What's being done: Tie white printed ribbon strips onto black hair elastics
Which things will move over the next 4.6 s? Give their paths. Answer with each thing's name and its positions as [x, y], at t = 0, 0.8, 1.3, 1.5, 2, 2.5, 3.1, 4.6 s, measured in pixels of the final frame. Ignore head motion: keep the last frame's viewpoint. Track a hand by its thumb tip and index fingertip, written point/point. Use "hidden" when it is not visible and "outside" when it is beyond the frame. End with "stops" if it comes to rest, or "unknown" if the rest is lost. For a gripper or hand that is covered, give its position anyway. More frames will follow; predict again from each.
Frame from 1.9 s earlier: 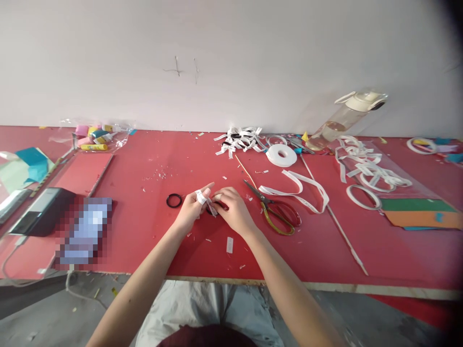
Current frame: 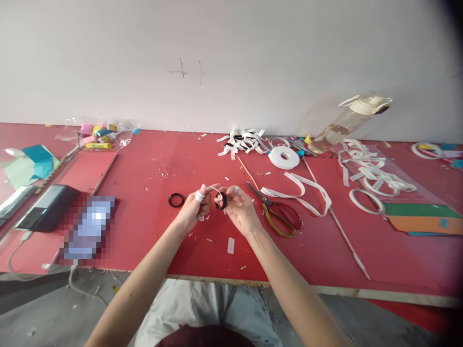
white printed ribbon strip: [201, 197] [208, 202] [205, 199] [210, 201] [201, 198] [202, 199] stops
black hair elastic: [221, 200] [224, 193] [220, 193] [221, 194] [205, 197] [201, 195] [193, 189] [196, 199]
left hand: [206, 183]/[220, 188] [222, 199]/[221, 205] [218, 196]/[220, 195] [226, 204]/[221, 204] [208, 186]/[217, 187] [203, 181]/[219, 189] [206, 183]/[216, 202] [209, 185]/[221, 201]
right hand: [221, 203]/[228, 195] [224, 199]/[228, 187] [220, 198]/[221, 188] [222, 196]/[223, 188] [215, 205]/[210, 186] [213, 208]/[206, 205] [215, 203]/[213, 199] [211, 204]/[207, 206]

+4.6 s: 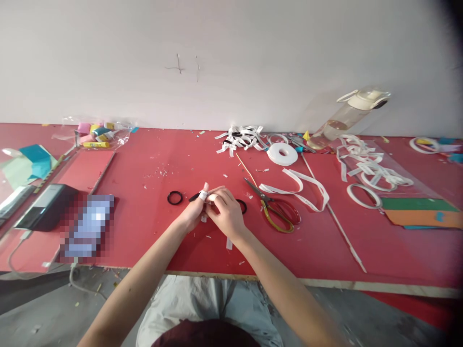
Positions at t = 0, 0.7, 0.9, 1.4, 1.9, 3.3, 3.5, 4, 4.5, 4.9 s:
right hand: [209, 201]/[205, 203] [212, 202]/[211, 206] [214, 204]/[212, 207] [213, 201]/[214, 206] [213, 207]/[215, 215] [213, 203]/[211, 205] [211, 203]/[209, 204] [211, 203]/[206, 203] [212, 200]/[210, 200] [214, 199]/[217, 203]

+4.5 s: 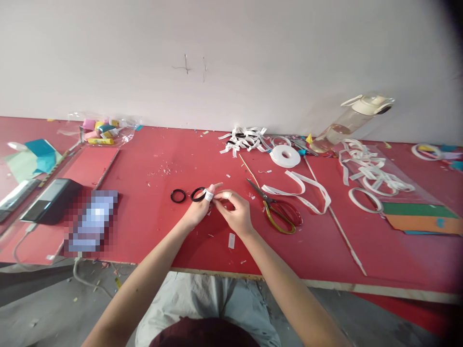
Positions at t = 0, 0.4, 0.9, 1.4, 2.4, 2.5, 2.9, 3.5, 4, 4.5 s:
white printed ribbon strip: [209, 197] [210, 196] [207, 195] [209, 197] [209, 195] [209, 195] [212, 197] [210, 198] [212, 208] [211, 203]
black hair elastic: [198, 194] [198, 192] [195, 190] [196, 191] [196, 193] [197, 193] [200, 194] [204, 186] [217, 198] [220, 204]
left hand: [214, 184]/[223, 186] [220, 187]/[229, 188] [211, 182]/[224, 184] [218, 188]/[224, 182] [217, 184]/[219, 181] [217, 184]/[220, 182] [219, 188]/[222, 183] [218, 188]/[219, 182] [226, 209]/[213, 211] [220, 200]/[215, 210]
right hand: [216, 199]/[214, 199] [218, 197]/[221, 202] [218, 197]/[217, 195] [221, 195]/[219, 195] [219, 197]/[221, 197] [214, 199]/[216, 196] [215, 198]/[216, 201] [216, 210]/[217, 212] [216, 205]/[214, 204] [225, 200]/[220, 204]

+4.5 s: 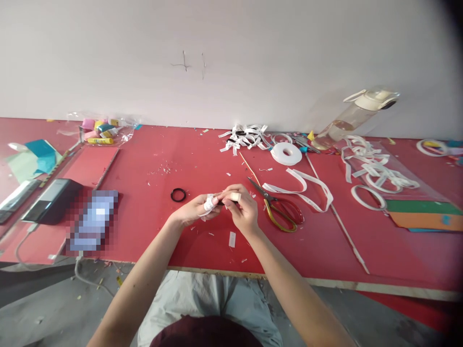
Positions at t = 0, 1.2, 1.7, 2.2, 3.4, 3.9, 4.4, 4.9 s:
white printed ribbon strip: [211, 202] [207, 197] [207, 197] [208, 195] [204, 196] [202, 196] [204, 193] [202, 191]
black hair elastic: [220, 202] [221, 203] [220, 202] [221, 197] [211, 194] [211, 194] [213, 188] [211, 188]
left hand: [220, 199]/[216, 209] [214, 185]/[213, 204] [213, 183]/[227, 192] [215, 184]/[222, 182] [217, 192]/[212, 169] [209, 184]/[208, 167] [214, 186]/[208, 166] [207, 179]/[203, 167]
right hand: [225, 199]/[220, 203] [220, 201]/[213, 200] [220, 200]/[212, 199] [218, 200]/[214, 191] [210, 214]/[203, 214] [211, 212]/[206, 214] [212, 209]/[207, 210] [212, 208]/[208, 209]

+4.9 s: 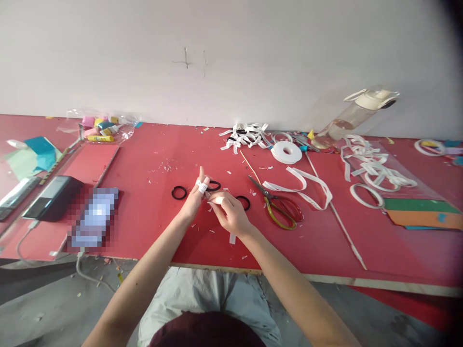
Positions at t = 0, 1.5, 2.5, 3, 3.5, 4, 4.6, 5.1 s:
white printed ribbon strip: [203, 189] [209, 192] [214, 196] stops
black hair elastic: [213, 186] [219, 191] [227, 197] [227, 194] stops
left hand: [208, 177]/[204, 165] [216, 183]/[217, 169] [224, 191]/[230, 182] [222, 191]/[229, 181] [221, 190]/[226, 182] [221, 191]/[223, 179] stops
right hand: [214, 205]/[209, 207] [214, 199]/[212, 192] [217, 197]/[221, 201] [218, 195]/[220, 198] [218, 194]/[220, 197] [218, 194]/[220, 198] [218, 194]/[222, 200] [218, 195]/[219, 197]

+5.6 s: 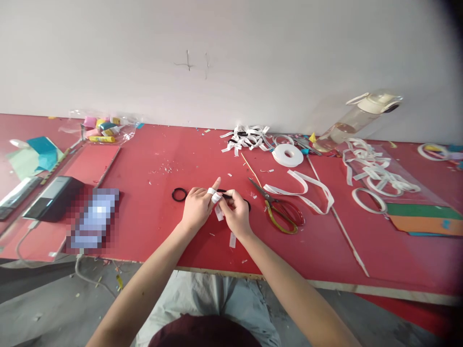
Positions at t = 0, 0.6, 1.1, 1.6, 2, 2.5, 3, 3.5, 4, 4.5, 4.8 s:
white printed ribbon strip: [216, 198] [218, 196] [218, 195] [219, 195] [221, 194] [223, 193] [221, 189] [218, 187] [221, 189] [219, 190] [219, 193]
black hair elastic: [225, 195] [226, 193] [227, 192] [227, 193] [229, 191] [231, 192] [228, 194] hidden hidden hidden [207, 196]
left hand: [219, 194]/[219, 180] [220, 194]/[222, 181] [220, 194]/[223, 184] [218, 193]/[219, 190] [218, 194]/[220, 183] [218, 194]/[224, 192] [215, 192]/[217, 188] [210, 189]/[214, 187] [213, 193]/[215, 192] [211, 193]/[213, 194] [210, 193]/[212, 195]
right hand: [219, 196]/[220, 199] [221, 194]/[224, 200] [221, 194]/[223, 198] [221, 193]/[223, 198] [223, 192]/[224, 198] [222, 191]/[222, 196] [221, 193]/[218, 188] [216, 197]/[213, 185] [220, 197]/[219, 178] [219, 201]/[218, 182] [218, 203]/[217, 188]

